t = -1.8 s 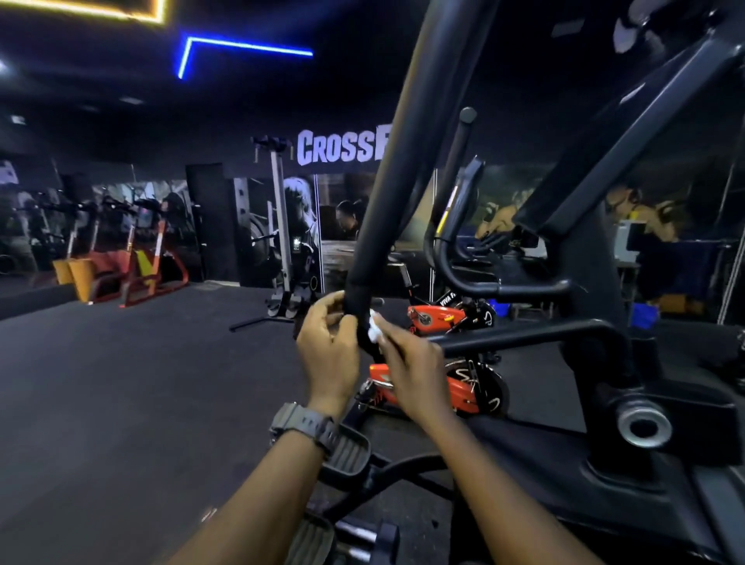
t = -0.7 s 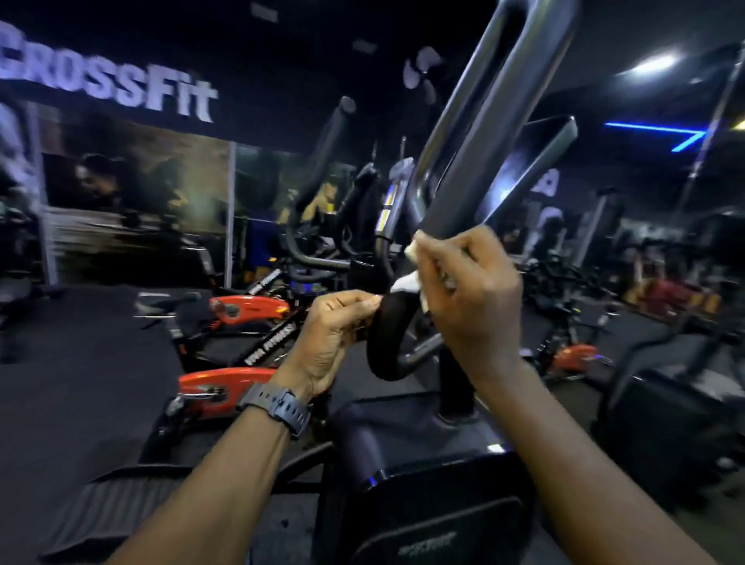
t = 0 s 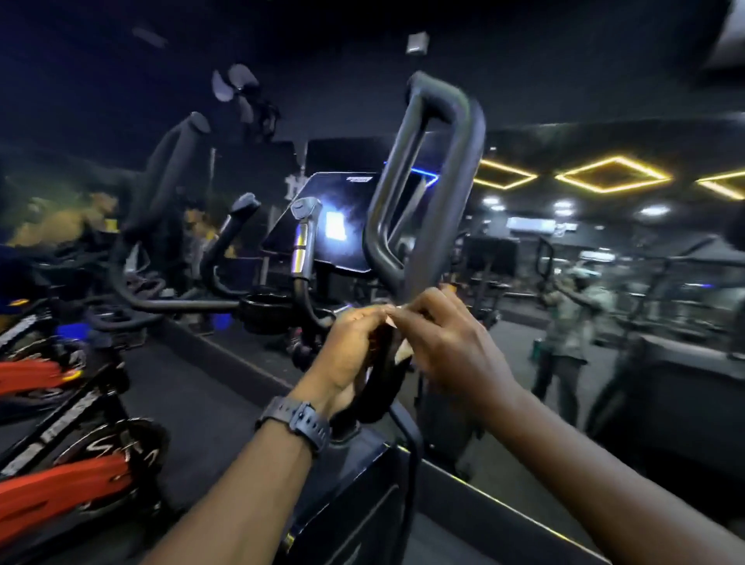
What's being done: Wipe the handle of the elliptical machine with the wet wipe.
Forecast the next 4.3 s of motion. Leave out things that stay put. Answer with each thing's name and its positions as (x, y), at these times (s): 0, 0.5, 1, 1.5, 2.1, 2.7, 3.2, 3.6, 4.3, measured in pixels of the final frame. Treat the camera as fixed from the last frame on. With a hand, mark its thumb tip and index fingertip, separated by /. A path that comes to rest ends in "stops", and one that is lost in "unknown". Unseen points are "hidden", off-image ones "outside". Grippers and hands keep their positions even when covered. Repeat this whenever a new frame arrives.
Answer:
small white wet wipe: (402, 345) (380, 296) (363, 260) (370, 229) (390, 257) (383, 280) (413, 253) (420, 227) (426, 202)
left hand: (392, 312)/(409, 319) (385, 284)/(403, 289) (364, 253)/(375, 254) (368, 248)/(380, 236) (371, 261)/(385, 253) (374, 270)/(387, 267) (389, 285)/(399, 296) (394, 278)/(398, 243) (386, 283)/(400, 265)
right hand: (398, 323)/(392, 312) (409, 293)/(397, 283) (370, 248)/(364, 246) (375, 226)/(375, 222) (402, 250)/(395, 240) (380, 306)/(382, 299) (418, 263)/(412, 253) (424, 208)/(424, 205) (426, 203)/(431, 200)

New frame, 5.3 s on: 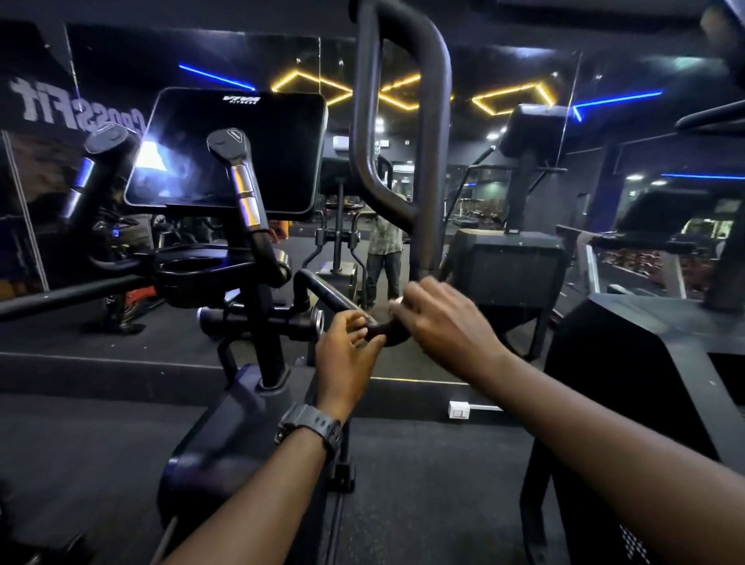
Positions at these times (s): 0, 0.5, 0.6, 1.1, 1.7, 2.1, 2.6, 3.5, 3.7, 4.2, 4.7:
small white wet wipe: (397, 303) (370, 309) (364, 310) (344, 314) (380, 332) (407, 338) (367, 316) (319, 286) (311, 280) (311, 284) (317, 284)
left hand: (384, 341)/(370, 319) (369, 358)/(354, 312) (361, 356)/(345, 304) (351, 351)/(340, 308) (379, 346)/(369, 314) (377, 353)/(377, 321) (370, 325)/(355, 320) (354, 310)/(308, 287) (355, 306)/(323, 283) (348, 295)/(325, 288) (347, 296)/(333, 288)
right hand: (407, 321)/(406, 316) (361, 315)/(360, 315) (355, 310)/(355, 306) (351, 313)/(355, 305) (398, 336)/(389, 327) (415, 334)/(418, 330) (377, 316)/(367, 312) (334, 303)/(322, 308) (319, 280)/(310, 279) (320, 276)/(311, 281) (323, 275)/(314, 275)

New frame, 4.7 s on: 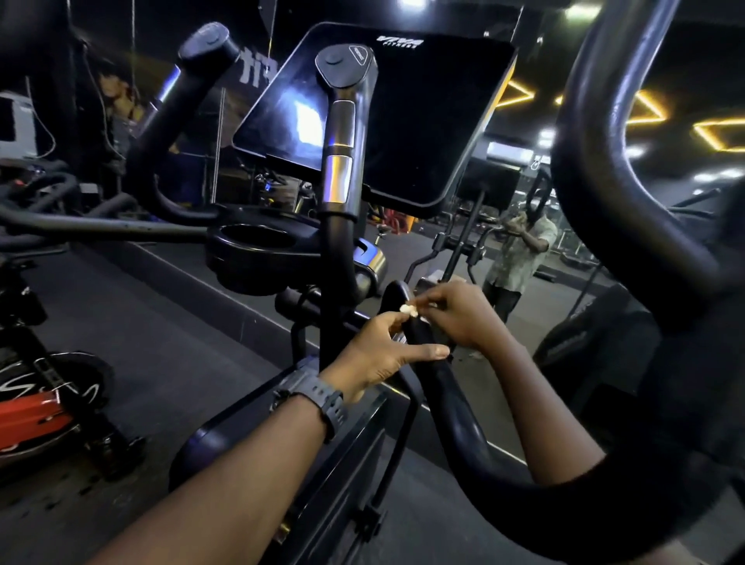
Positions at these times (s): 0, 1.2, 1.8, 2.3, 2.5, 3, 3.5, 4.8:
small white wet wipe: (410, 311) (581, 549) outside outside outside outside outside outside
left hand: (446, 354)/(429, 331) (469, 516)/(510, 455) (675, 375)/(677, 311) (618, 306)/(688, 254) (615, 267)/(683, 195) (585, 294)/(690, 171) (577, 315)/(693, 172) (671, 16)/(640, 34)
right hand: (423, 301)/(410, 297) (595, 516)/(564, 481) outside outside outside outside outside outside

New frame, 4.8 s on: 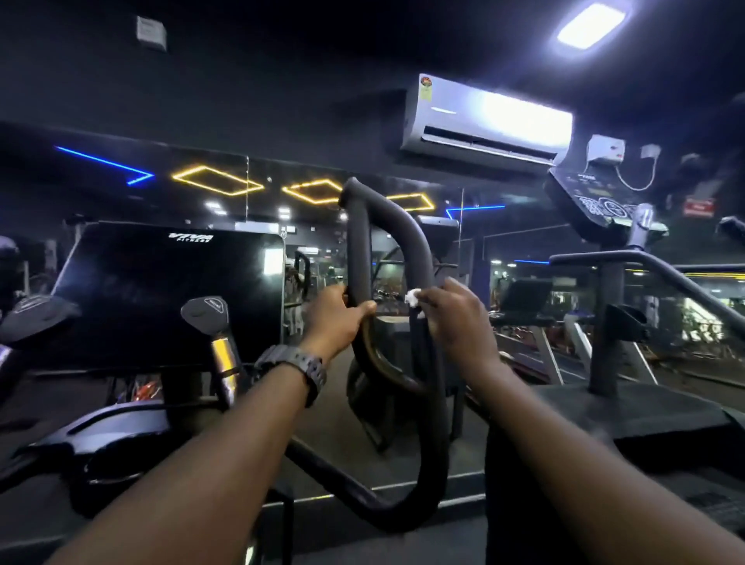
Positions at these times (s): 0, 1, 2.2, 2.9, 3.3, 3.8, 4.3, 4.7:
small white wet wipe: (413, 299) (372, 189) (354, 175) (306, 187) (198, 293) (187, 302) (192, 300) (216, 356)
left hand: (375, 301)/(365, 298) (371, 244)/(363, 261) (345, 215)/(346, 194) (300, 213)/(318, 216) (175, 305)/(192, 304) (177, 311)/(190, 301) (181, 325)/(190, 302) (199, 368)/(215, 338)
right hand: (423, 321)/(413, 313) (388, 195)/(379, 189) (368, 174)/(358, 171) (319, 185)/(309, 184) (207, 292)/(199, 288) (201, 313)/(196, 306) (210, 307)/(205, 300) (229, 363)/(222, 356)

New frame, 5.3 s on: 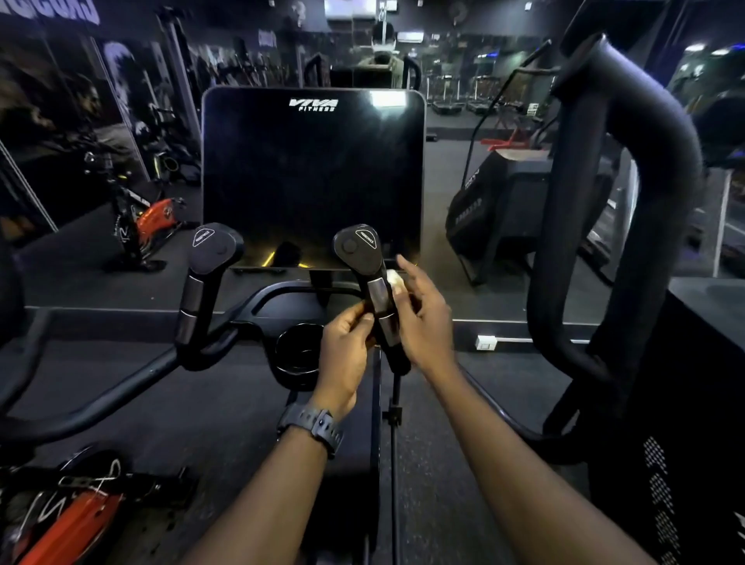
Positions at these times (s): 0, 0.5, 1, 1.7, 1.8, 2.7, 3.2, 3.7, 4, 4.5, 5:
small white wet wipe: (395, 280) (408, 331) (408, 345) (407, 361) (412, 371) (411, 361) (405, 350) (403, 335) (404, 349) (406, 374) (387, 372)
left hand: (370, 317)/(381, 300) (357, 316)/(367, 298) (377, 352)/(390, 337) (377, 358)/(396, 352) (378, 359)/(395, 353) (372, 350)/(394, 350) (371, 342)/(395, 344) (370, 337)/(393, 337) (374, 337)/(397, 353) (372, 360)/(395, 361) (363, 356)/(378, 359)
right hand: (397, 288)/(392, 267) (415, 313)/(378, 318) (409, 352)/(390, 343) (413, 355)/(410, 342) (414, 357)/(412, 344) (416, 366)/(410, 344) (409, 346)/(403, 342) (400, 343)/(396, 340) (394, 369)/(383, 364) (402, 380)/(401, 373) (403, 323)/(375, 350)

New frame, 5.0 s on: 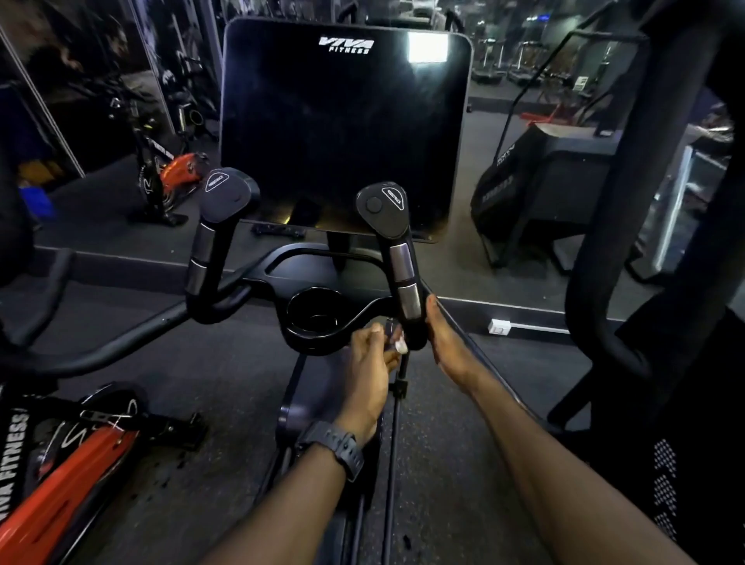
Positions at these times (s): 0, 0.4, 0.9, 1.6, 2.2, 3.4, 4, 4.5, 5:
small white wet wipe: (400, 345) hidden hidden (433, 336) (411, 195) (211, 193) (218, 209) (205, 197) (250, 169)
left hand: (378, 326)/(393, 331) (373, 327)/(403, 332) (386, 316)/(417, 327) (363, 294)/(406, 316) (320, 194)/(378, 220) (123, 162)/(204, 184) (117, 169)/(201, 187) (134, 172)/(206, 189) (161, 178)/(206, 188)
right hand: (423, 296)/(390, 321) (426, 295)/(397, 328) (426, 319)/(426, 326) (427, 328)/(419, 319) (415, 198)/(409, 188) (223, 202)/(216, 191) (221, 211)/(221, 200) (229, 217)/(218, 200) (253, 189)/(246, 170)

